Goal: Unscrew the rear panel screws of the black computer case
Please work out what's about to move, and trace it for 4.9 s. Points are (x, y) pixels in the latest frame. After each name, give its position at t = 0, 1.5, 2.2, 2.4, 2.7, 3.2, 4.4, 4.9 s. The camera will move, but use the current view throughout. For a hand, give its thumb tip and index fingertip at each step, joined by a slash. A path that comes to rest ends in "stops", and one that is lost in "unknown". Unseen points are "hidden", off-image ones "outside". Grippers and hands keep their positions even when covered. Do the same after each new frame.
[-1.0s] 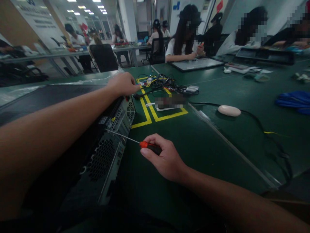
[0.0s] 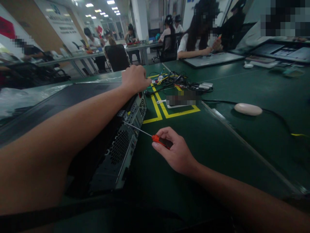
left hand: (149, 84)/(145, 78) (150, 84)/(146, 79) (147, 80)/(145, 81) (145, 79)/(144, 81) (144, 78)/(144, 79) (145, 78)/(144, 80) (146, 81)/(147, 80) (146, 82)/(147, 81)

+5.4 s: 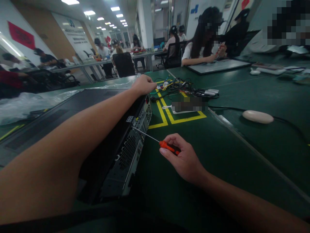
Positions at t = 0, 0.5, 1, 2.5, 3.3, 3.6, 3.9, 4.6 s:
orange and black screwdriver: (163, 144) (163, 144) (163, 146) (166, 138) (144, 136) (144, 136) (149, 128) (145, 131)
left hand: (153, 88)/(153, 88) (155, 96)/(156, 94) (156, 96)/(155, 94) (99, 108)/(100, 77) (102, 180)/(110, 156) (101, 179)/(113, 156) (98, 180)/(111, 165) (91, 196)/(102, 178)
right hand: (159, 149)/(162, 146) (160, 148)/(162, 146) (158, 150)/(160, 146) (141, 160)/(159, 150) (115, 154)/(130, 148) (119, 150)/(135, 148) (126, 139)/(135, 137) (123, 139)/(132, 137)

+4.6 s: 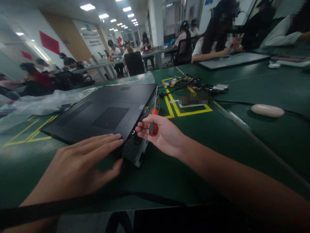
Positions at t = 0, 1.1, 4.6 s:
left hand: (117, 154)/(123, 144) (123, 151)/(126, 127) (56, 114)/(58, 123)
right hand: (138, 118)/(144, 118) (144, 112)/(149, 114) (146, 114)/(148, 110)

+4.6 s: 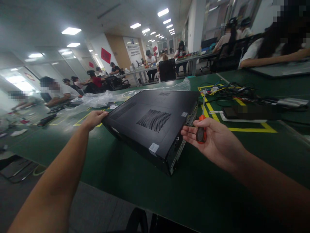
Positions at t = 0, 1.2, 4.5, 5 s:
orange and black screwdriver: (202, 120) (248, 139) (234, 143) (231, 146)
left hand: (110, 111)/(108, 117) (185, 97)/(179, 94) (142, 99)/(135, 101) unknown
right hand: (191, 124)/(194, 121) (228, 146)/(240, 149) (217, 150)/(227, 152) (217, 153)/(229, 156)

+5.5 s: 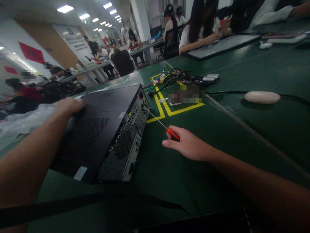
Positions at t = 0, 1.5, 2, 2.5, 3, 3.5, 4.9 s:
orange and black screwdriver: (170, 131) (162, 125) (158, 130) (157, 132) (156, 132) (156, 132) (154, 134)
right hand: (159, 143)/(169, 141) (158, 127)/(161, 127) (155, 134)/(157, 133) (154, 135)/(155, 134) (151, 134)/(153, 136) (151, 138)/(156, 135) (148, 142)/(156, 135)

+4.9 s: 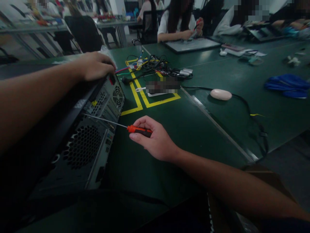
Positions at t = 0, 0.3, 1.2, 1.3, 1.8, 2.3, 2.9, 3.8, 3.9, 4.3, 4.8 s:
right hand: (123, 139)/(134, 130) (125, 139)/(134, 129) (128, 131)/(130, 132) (127, 132)/(131, 131) (127, 136)/(134, 129) (127, 135)/(133, 129) (127, 133)/(132, 130) (127, 137)/(134, 130) (126, 137)/(134, 129) (126, 137)/(133, 129) (123, 137)/(131, 131)

